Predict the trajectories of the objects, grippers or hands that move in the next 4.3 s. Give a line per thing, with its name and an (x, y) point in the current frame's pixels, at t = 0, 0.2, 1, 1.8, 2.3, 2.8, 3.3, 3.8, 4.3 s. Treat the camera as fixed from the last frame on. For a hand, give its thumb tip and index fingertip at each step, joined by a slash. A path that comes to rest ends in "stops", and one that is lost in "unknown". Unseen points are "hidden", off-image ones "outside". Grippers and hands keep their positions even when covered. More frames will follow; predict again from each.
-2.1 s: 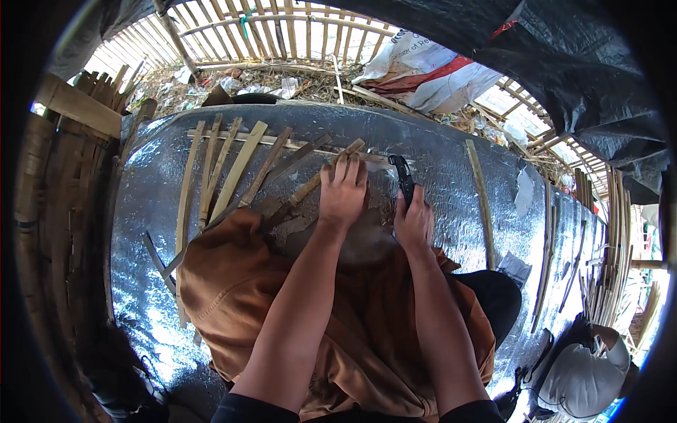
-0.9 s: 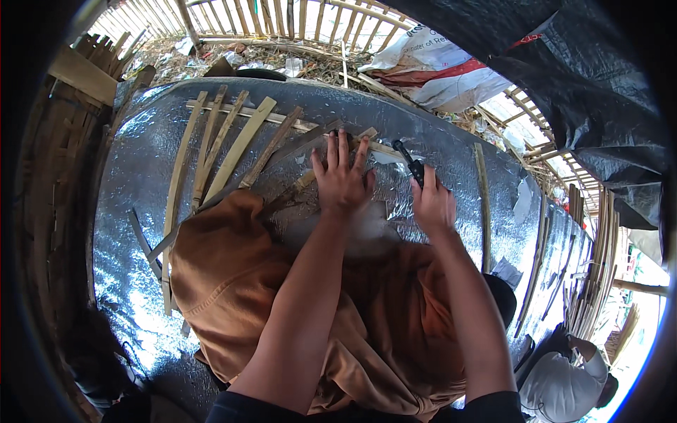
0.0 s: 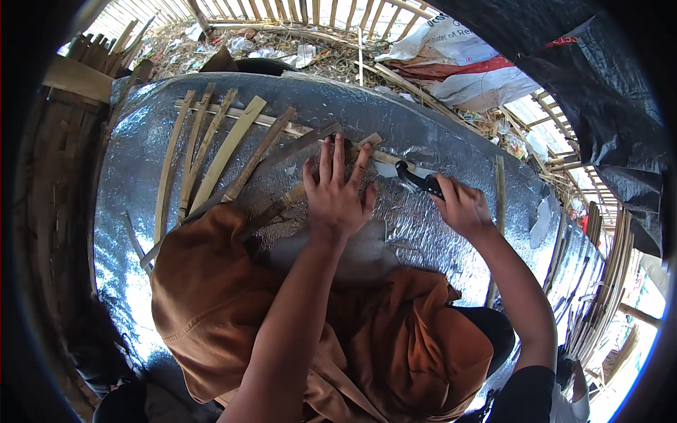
small black claw hammer: (423, 182) (426, 182) (430, 179) (429, 193) (429, 187) (428, 175) (427, 175) (442, 197) (442, 164)
right hand: (433, 198)/(437, 175) (437, 197)/(440, 176) (438, 198)/(442, 180) (433, 194)/(439, 179) (434, 191)/(439, 176) (434, 191)/(439, 175) (435, 188)/(441, 174) (436, 198)/(445, 185) (437, 181)/(446, 179)

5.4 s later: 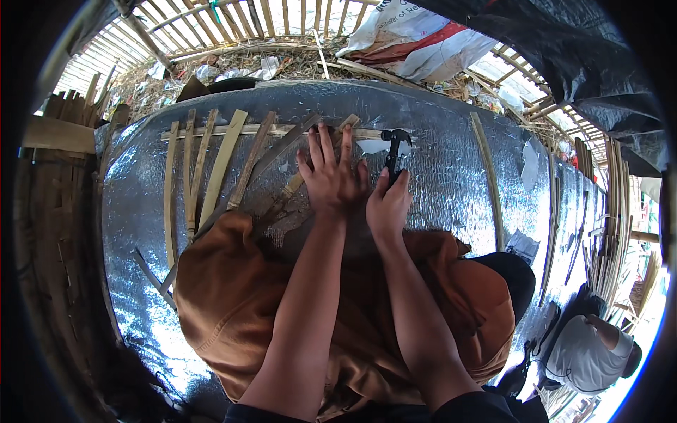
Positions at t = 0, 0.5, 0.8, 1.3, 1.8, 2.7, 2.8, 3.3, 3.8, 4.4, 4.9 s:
small black claw hammer: (396, 157) (394, 154) (415, 159) (419, 162) (419, 153) (425, 167) (391, 153) (392, 152) (413, 160) stops
right hand: (385, 171)/(393, 175) (387, 171)/(399, 170) (389, 173)/(400, 175) (395, 174)/(408, 175) (400, 172)/(417, 171) (395, 173)/(414, 170) (398, 173)/(416, 171) (393, 171)/(407, 165) (408, 170)/(402, 179) (405, 165)/(397, 174) (409, 165)/(403, 171)

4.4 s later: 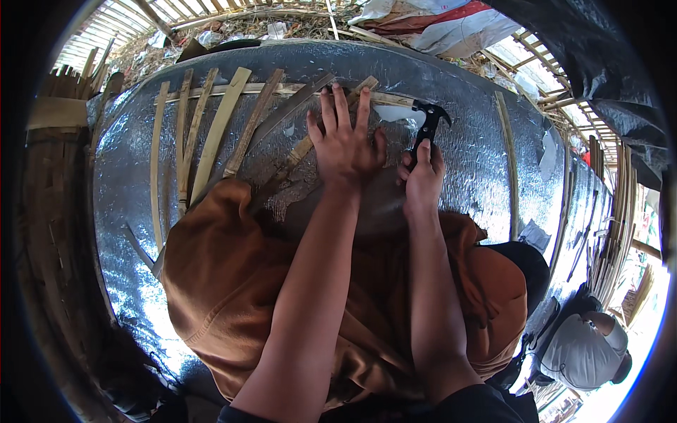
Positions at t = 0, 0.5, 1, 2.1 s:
small black claw hammer: (427, 129) (433, 129) (419, 124) (450, 132)
right hand: (425, 137)/(415, 146) (429, 137)/(421, 143) (412, 142)/(432, 133) (427, 143)/(447, 138)

